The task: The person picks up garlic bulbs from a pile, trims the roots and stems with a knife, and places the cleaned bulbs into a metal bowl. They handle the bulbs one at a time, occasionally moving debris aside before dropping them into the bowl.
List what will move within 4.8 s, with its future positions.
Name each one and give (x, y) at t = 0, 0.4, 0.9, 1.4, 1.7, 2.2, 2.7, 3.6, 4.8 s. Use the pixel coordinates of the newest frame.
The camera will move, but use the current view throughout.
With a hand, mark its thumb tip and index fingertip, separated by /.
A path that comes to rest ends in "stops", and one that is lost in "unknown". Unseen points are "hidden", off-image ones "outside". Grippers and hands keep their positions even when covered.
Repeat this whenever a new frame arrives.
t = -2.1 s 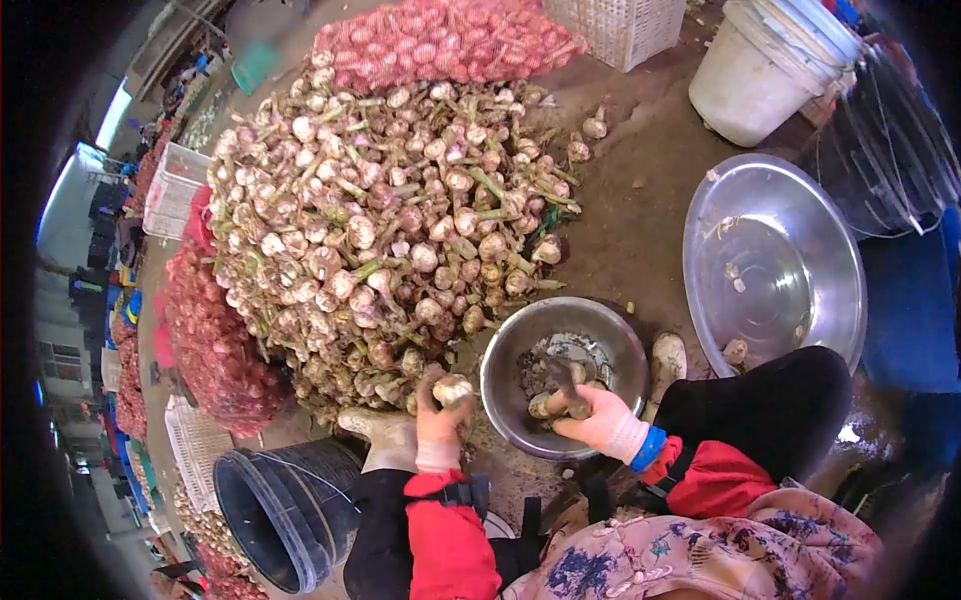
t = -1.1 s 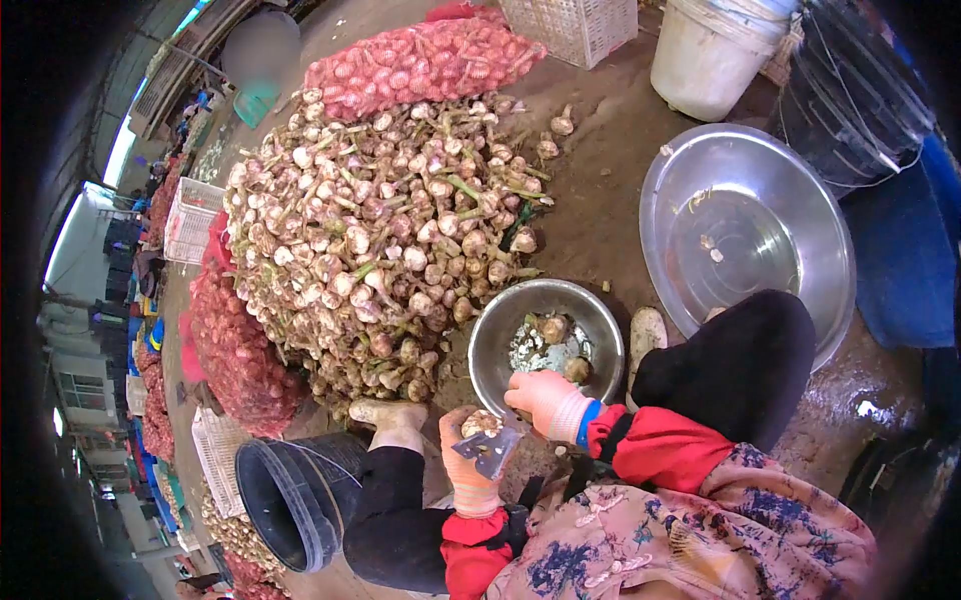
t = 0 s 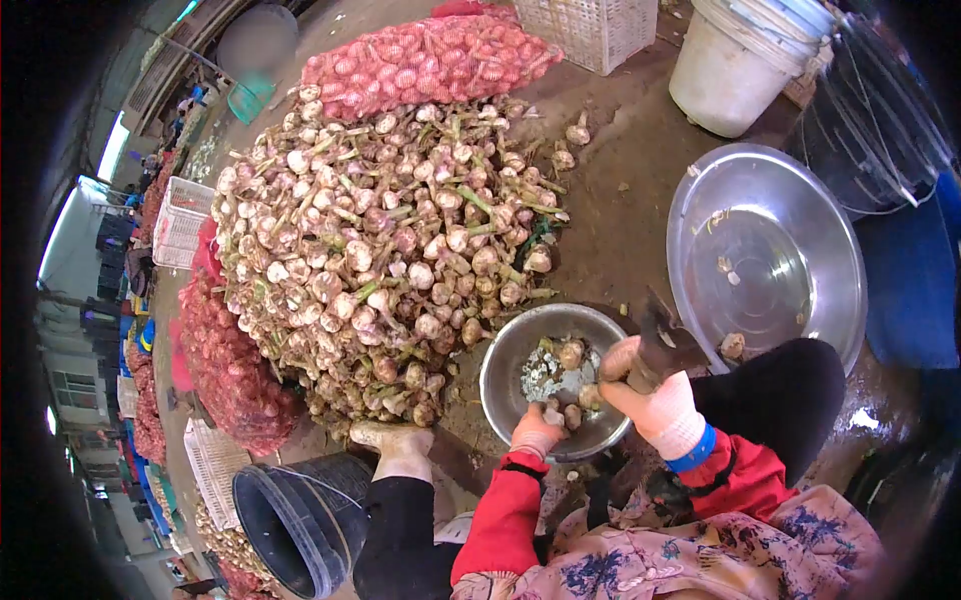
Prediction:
wide-bladed knife: (653, 342) (615, 322) (615, 324) (608, 340) (599, 352) (565, 376) (565, 356) (515, 511) (596, 342)
garlic bulb: hidden hidden (444, 296) (298, 482) hidden hidden hidden hidden hidden
garlic bulb: hidden hidden hidden hidden hidden hidden (409, 359) (508, 482) (506, 416)
left hand: (566, 425)/(541, 404) (464, 311)/(466, 314) (452, 288)/(445, 301) (317, 464)/(317, 466) outside (406, 393)/(394, 379) (438, 382)/(411, 367) (546, 487)/(492, 461) (528, 424)/(523, 408)
right hand: (600, 388)/(606, 360) (569, 374)/(574, 364) (571, 371)/(577, 359) (571, 405)/(575, 394) (566, 423)/(569, 407) (544, 437)/(540, 421) (545, 408)/(544, 394) (563, 477)/(548, 468) (577, 385)/(574, 366)

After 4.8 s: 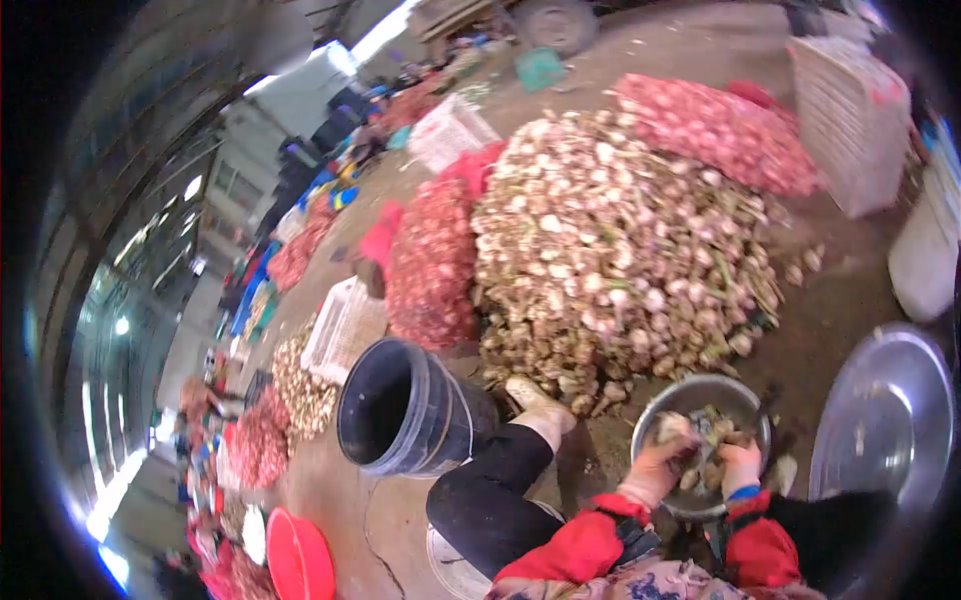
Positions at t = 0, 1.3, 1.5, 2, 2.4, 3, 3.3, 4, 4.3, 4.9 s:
wide-bladed knife: (754, 424) (753, 409) (723, 415) (637, 488) (633, 502) (652, 484) (730, 446) (728, 424) (724, 422) (743, 429)
garlic bulb: hidden (618, 389) (640, 388) (658, 460) (651, 479) (629, 442) (661, 440) hidden hidden hidden
left hand: (687, 444)/(687, 433) (626, 397)/(607, 383) (649, 402)/(633, 377) (675, 484)/(663, 441) (673, 507)/(654, 467) (628, 452)/(646, 443) (672, 454)/(682, 436) (591, 410)/(581, 393) (619, 413)/(609, 409) (625, 440)/(623, 422)
right hand: (721, 449)/(728, 434) (712, 431)/(716, 426) (694, 440)/(696, 433) (687, 494)/(683, 480) (683, 499)/(679, 483) (677, 485)/(682, 471) (710, 464)/(716, 452) (695, 450)/(703, 439) (689, 449)/(696, 438) (708, 456)/(714, 442)

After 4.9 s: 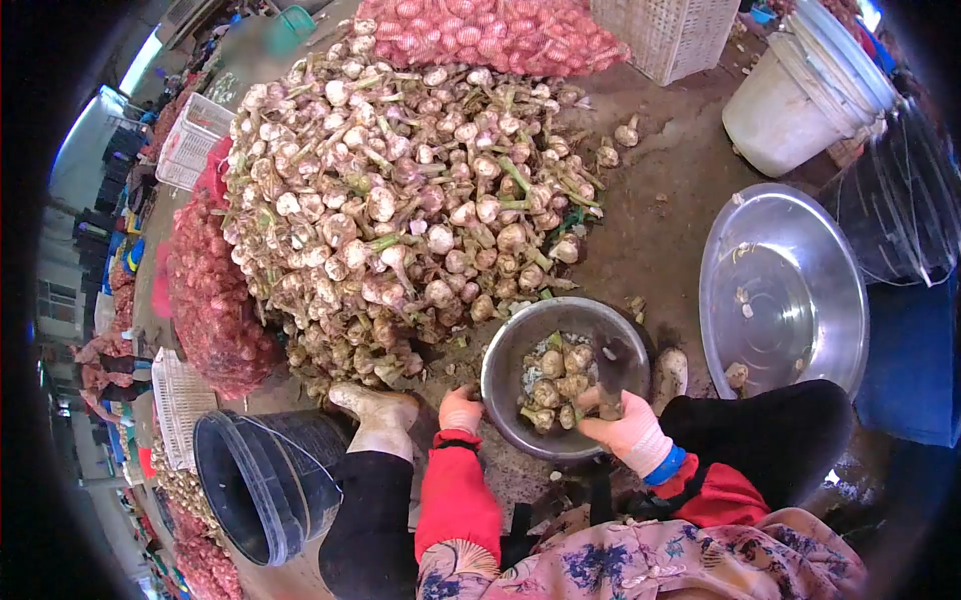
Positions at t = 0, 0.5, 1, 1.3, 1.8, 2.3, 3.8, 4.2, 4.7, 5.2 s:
wide-bladed knife: (611, 372) (617, 383) (572, 466) (512, 525) (523, 498) (533, 493) (591, 363) (603, 364) (605, 361) (582, 455)
garlic bulb: hidden (527, 411) (523, 485) (525, 500) (531, 494) (491, 481) hidden hidden hidden hidden
garlic bulb: hidden hidden hidden hidden hidden hidden hidden (415, 287) (424, 322) (535, 472)
left hand: (477, 405)/(467, 386) (513, 439)/(502, 407) (555, 498)/(519, 459) (561, 511)/(514, 473) (571, 512)/(516, 480) (500, 510)/(496, 461) (424, 299)/(407, 296) (436, 300)/(415, 308) (431, 347)/(423, 341) (564, 486)/(529, 441)
right hand: (581, 422)/(581, 400) (572, 432)/(565, 398) (580, 493)/(570, 468) (581, 500)/(565, 489) (580, 467)/(568, 455) (567, 472)/(562, 459) (566, 405)/(569, 388) (570, 411)/(574, 393) (571, 414)/(571, 393) (578, 480)/(571, 455)

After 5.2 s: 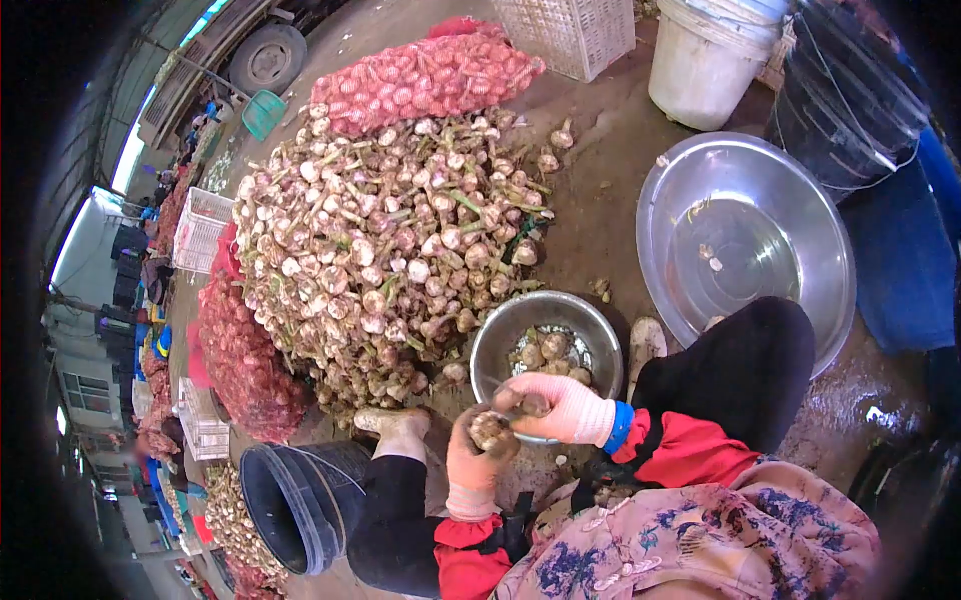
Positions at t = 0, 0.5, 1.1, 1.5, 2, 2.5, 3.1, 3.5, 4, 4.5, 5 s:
wide-bladed knife: (514, 405) (491, 469) (521, 390) (509, 407) (549, 333) (516, 377) (479, 463) (499, 467) (495, 438) (569, 353) (550, 331)
garlic bulb: (490, 430) (488, 441) (438, 444) (447, 429) hidden hidden hidden hidden hidden hidden hidden
garlic bulb: (455, 372) (455, 372) (455, 372) (455, 372) (447, 367) (436, 367) (478, 432) (489, 445) (432, 442) (465, 407) hidden
left hand: (515, 440)/(482, 406) (522, 447)/(482, 425) (460, 443)/(437, 424) (455, 438)/(451, 416) (467, 373)/(451, 363) (455, 372)/(432, 359) (512, 451)/(465, 410) (515, 453)/(478, 431) (448, 453)/(437, 425) (491, 414)/(475, 389) (435, 318)/(422, 324)
right hand: (515, 428)/(504, 405) (544, 442)/(527, 433) (537, 398)/(533, 385) (540, 406)/(531, 388) (534, 374)/(537, 359) (516, 392)/(525, 375) (535, 436)/(517, 427) (538, 434)/(522, 423) (524, 429)/(513, 415) (554, 375)/(558, 361) (531, 371)/(535, 361)

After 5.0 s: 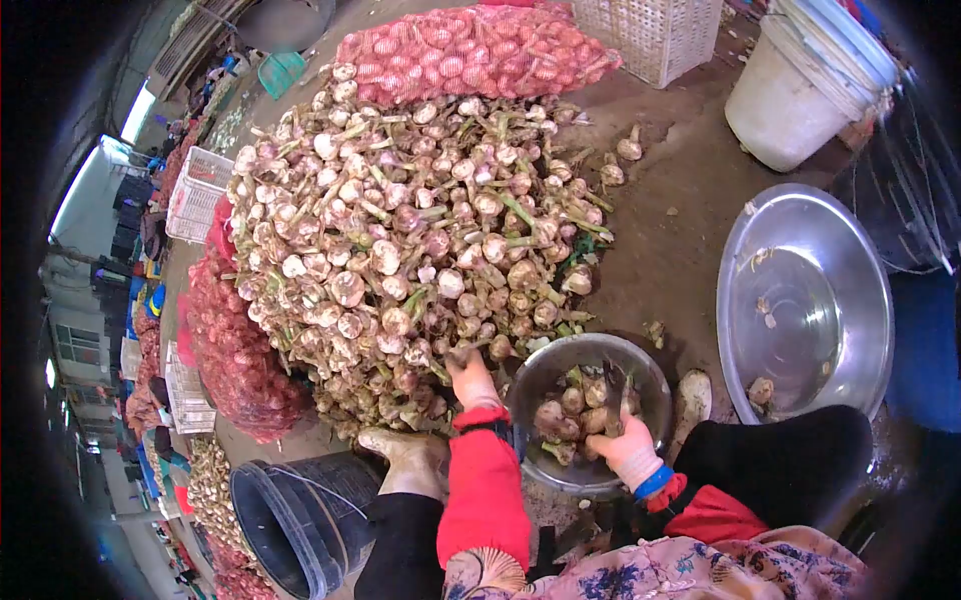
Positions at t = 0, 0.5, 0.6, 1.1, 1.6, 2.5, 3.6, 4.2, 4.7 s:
wide-bladed knife: (614, 394) (611, 401) (600, 409) (532, 541) (578, 451) (616, 387) (576, 496) (543, 538) (551, 518)
garlic bulb: (459, 352) (492, 390) (506, 430) (534, 520) (506, 535) hidden hidden hidden hidden
garlic bulb: hidden hidden hidden hidden hidden hidden (535, 509) (544, 528) (479, 527)
left hand: (469, 349)/(450, 350) (512, 396)/(483, 368) (525, 441)/(501, 406) (565, 526)/(535, 506) (546, 538)/(507, 514) (540, 433)/(529, 421) (568, 527)/(524, 480) (573, 547)/(537, 517) (497, 547)/(487, 508)
right hand: (588, 439)/(591, 425) (583, 445)/(585, 431) (583, 452)/(585, 436) (584, 515)/(571, 506) (590, 463)/(591, 449) (594, 433)/(602, 411) (576, 513)/(568, 487) (586, 510)/(576, 496) (571, 515)/(572, 503)

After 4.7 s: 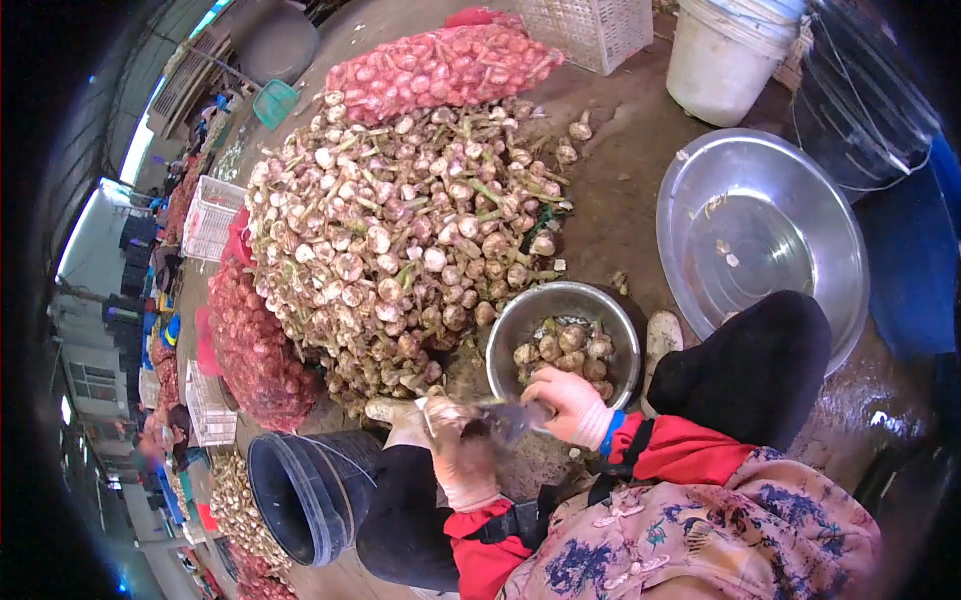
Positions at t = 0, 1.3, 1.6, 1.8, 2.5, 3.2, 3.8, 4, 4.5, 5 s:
wide-bladed knife: (510, 418) (561, 331) (559, 309) (536, 343) (505, 471) (516, 413) (570, 349) (572, 321) (555, 335) (516, 354)
garlic bulb: (441, 415) (519, 359) hidden hidden hidden hidden hidden hidden hidden hidden
garlic bulb: hidden (442, 340) (486, 351) (507, 390) (494, 435) (434, 426) (497, 381) (542, 384) hidden hidden
left hand: (456, 432)/(450, 402) (457, 340)/(459, 336) (507, 389)/(494, 359) (530, 425)/(498, 377) (526, 449)/(485, 417) (454, 428)/(444, 403) (501, 387)/(502, 374) (531, 380)/(530, 372) (409, 338)/(418, 338) (461, 351)/(448, 333)
right hand: (530, 418)/(527, 401) (544, 369)/(548, 356) (532, 349)/(533, 331) (523, 387)/(514, 368) (553, 441)/(539, 432) (536, 411)/(532, 396) (562, 376)/(567, 355) (557, 361)/(564, 345) (542, 372)/(547, 360) (535, 378)/(540, 362)

